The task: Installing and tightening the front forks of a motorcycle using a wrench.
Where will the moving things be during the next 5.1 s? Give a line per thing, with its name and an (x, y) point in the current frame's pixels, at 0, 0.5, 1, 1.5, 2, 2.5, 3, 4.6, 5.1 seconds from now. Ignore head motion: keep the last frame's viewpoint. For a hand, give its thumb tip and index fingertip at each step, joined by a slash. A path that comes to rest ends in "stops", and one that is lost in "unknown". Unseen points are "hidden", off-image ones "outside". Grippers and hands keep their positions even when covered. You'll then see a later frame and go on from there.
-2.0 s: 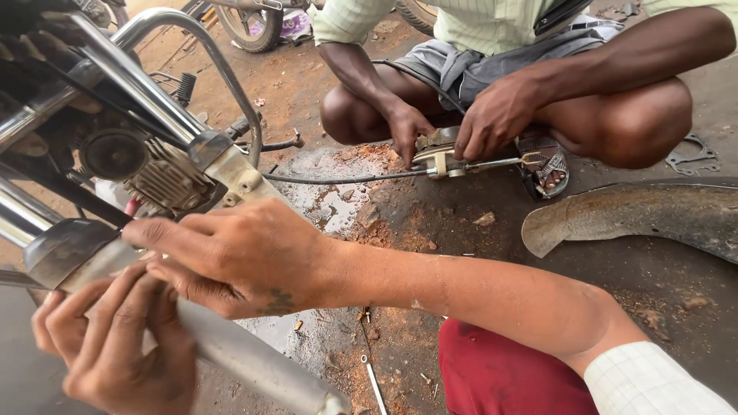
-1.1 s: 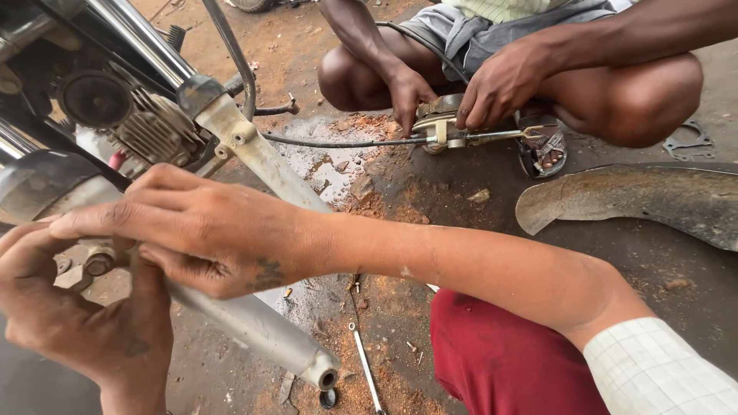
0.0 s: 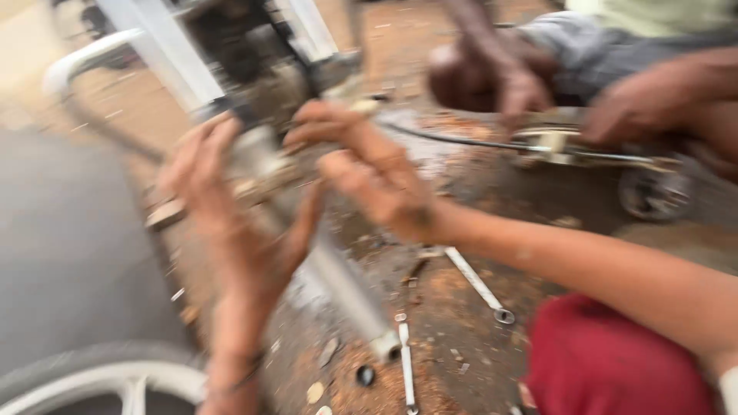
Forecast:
hex bolt: (249, 190) (249, 190) (249, 190) (264, 179) (265, 178) (272, 173) (276, 176) hidden (284, 179)
hex bolt: (286, 166) (286, 166) (286, 166) (300, 159) (303, 155) (310, 149) (312, 156) hidden (306, 171)
left hand: (310, 176)/(220, 128) (314, 172)/(216, 143) (300, 178)/(210, 137) (288, 191)/(268, 161) (280, 184)/(263, 170) (284, 180)/(266, 165) (286, 186)/(265, 170) (344, 348)/(340, 350) (431, 395)/(423, 398)
right hand: (329, 168)/(300, 118) (371, 163)/(329, 126) (351, 165)/(305, 120) (311, 171)/(309, 113) (309, 169)/(314, 145) (300, 162)/(306, 128) (324, 170)/(312, 148) outside (293, 182)/(305, 160)

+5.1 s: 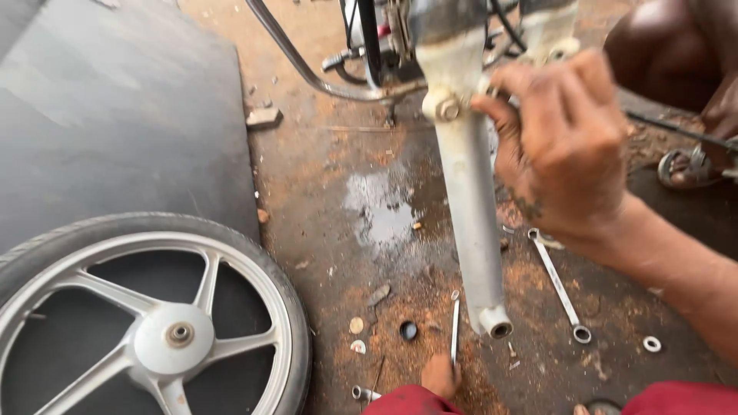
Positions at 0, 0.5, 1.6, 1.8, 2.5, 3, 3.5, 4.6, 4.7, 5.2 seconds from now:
small silver ring wrench: (454, 334) (355, 296) (688, 34) (662, 1) (607, 88) (628, 22) (606, 21) (564, 138) (562, 124) (558, 78)
silver fork leg with sticker: (470, 196) (470, 196) (470, 196) (486, 175) (473, 165) (472, 165) (467, 164) (479, 158) (479, 161) (467, 170)
hex bolt: (494, 92) (490, 75) (503, 89) (513, 90) (494, 68) (506, 83) (503, 95) (501, 84) (496, 78) (492, 78)
left hand: (457, 367)/(448, 366) (348, 332)/(360, 329) (445, 63)/(407, 34) (446, 68)/(460, 55) (418, 71)/(479, 85) (413, 75)/(476, 87) (410, 75)/(472, 90) (417, 73)/(469, 90) (413, 75)/(476, 95) (396, 69)/(472, 59)
right hand: (479, 99)/(506, 77) (512, 86)/(496, 55) (580, 87)/(565, 81) (584, 78)/(566, 73) (575, 92)/(551, 129) (583, 73)/(567, 79) (576, 77)/(575, 73) (575, 160)/(562, 203) (566, 145)/(555, 184) (565, 112)/(549, 99)

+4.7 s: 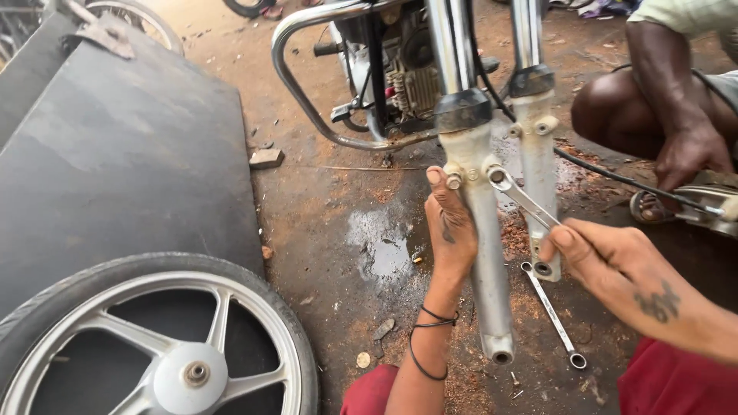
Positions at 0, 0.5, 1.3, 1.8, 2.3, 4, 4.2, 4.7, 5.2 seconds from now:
small silver ring wrench: (553, 226) (551, 194) (566, 183) (561, 252) (478, 274) hidden (544, 123) (546, 144) (558, 189)
silver fork leg with sticker: (485, 244) (477, 257) (483, 263) (476, 269) (455, 259) (461, 248) (451, 244) (451, 248) (446, 252)
hex bolt: (453, 181) (453, 181) (468, 190) (468, 198) (437, 194) hidden (470, 163) (469, 167) hidden
hex bolt: (496, 175) (473, 191) stops
left hand: (434, 182)/(481, 189) (421, 177)/(478, 166) (450, 186)/(487, 162) (438, 188)/(478, 166) (396, 190)/(452, 160) (415, 167)/(469, 157) (407, 169)/(463, 151) (424, 177)/(463, 150) (404, 190)/(445, 161)
right hand: (557, 238)/(548, 265) (555, 216)/(540, 200) (565, 196)/(547, 164) (558, 266)/(554, 295) (464, 299)/(487, 243) unknown

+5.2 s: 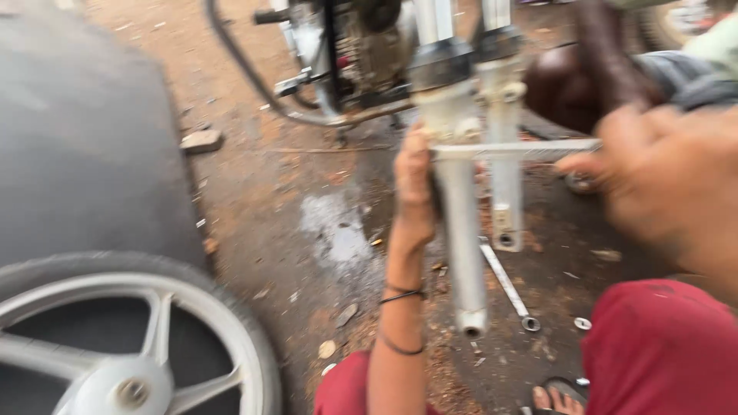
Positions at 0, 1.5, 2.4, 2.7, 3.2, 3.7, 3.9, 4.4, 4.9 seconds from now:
small silver ring wrench: (553, 149) hidden hidden (528, 210) (536, 237) (518, 241) (717, 163) (527, 214) (569, 189)
silver fork leg with sticker: (459, 213) (490, 217) (490, 217) (490, 217) (490, 217) (490, 217) (490, 217) (488, 224) (482, 231)
left hand: (409, 149)/(444, 122) (444, 159)/(446, 130) (434, 160)/(431, 140) (435, 161)/(434, 141) (445, 165)/(444, 144) (438, 170)/(438, 150) (425, 171)/(431, 153) (417, 174)/(427, 164) (431, 171)/(443, 156)

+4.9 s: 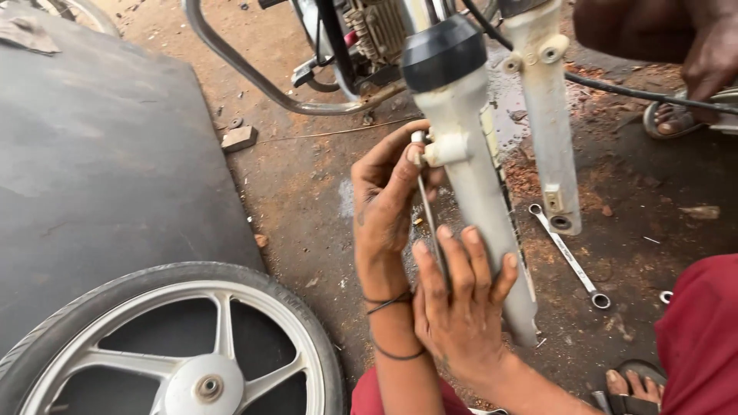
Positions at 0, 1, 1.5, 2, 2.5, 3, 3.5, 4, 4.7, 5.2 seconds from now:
small silver ring wrench: (432, 227) (517, 389) (537, 357) stops
silver fork leg with sticker: (482, 207) (451, 195) stops
silver fork leg with brake lug: (550, 121) (510, 117) (507, 143) (515, 135) stops
steel mounting bolt: hidden hidden hidden hidden hidden (575, 197) (587, 29) (565, 38) (544, 40) (549, 33)
small brownish bolt: hidden hidden hidden hidden hidden hidden hidden (593, 189) (611, 209) (627, 226)
left hand: (412, 146)/(427, 124) (495, 331)/(487, 331) (483, 299)/(477, 296) (508, 336)/(496, 322) (457, 344)/(453, 336) (349, 373)/(336, 350) (588, 76)/(586, 57) (602, 197)/(599, 180) (623, 218)/(613, 204) (639, 234)/(624, 225)
right hand: (424, 277)/(425, 249) (484, 203)/(527, 142) (503, 214)/(485, 165) (500, 269)/(495, 254) (461, 246)/(462, 231) (586, 208)/(580, 186) (599, 36)/outside (574, 47)/(580, 24) (557, 31)/(565, 24) (557, 19)/outside

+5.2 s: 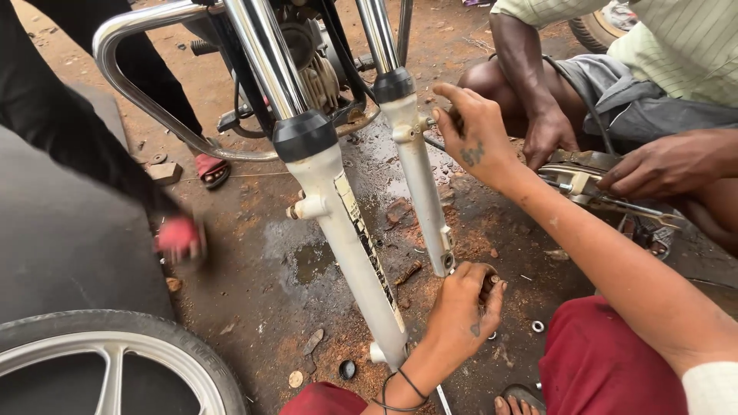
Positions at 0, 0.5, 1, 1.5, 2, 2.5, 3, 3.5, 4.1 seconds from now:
steel mounting bolt: (431, 121) (431, 120) (429, 120) hidden hidden hidden hidden hidden (448, 116)
left hand: (501, 286)/(492, 278) (501, 287)/(491, 282) (499, 289)/(486, 285) (502, 295)/(488, 290) (485, 323)/(474, 313) (480, 315)/(470, 307) (478, 314)/(467, 300) (486, 297)/(468, 300) (464, 291)/(448, 283)
right hand: (436, 111)/(434, 87) (438, 97)/(434, 102) (436, 119)/(424, 85) (434, 119)/(419, 81) (428, 126)/(416, 87) (441, 125)/(434, 76) (440, 99)/(444, 85) (434, 112)/(432, 77) (440, 139)/(430, 85)

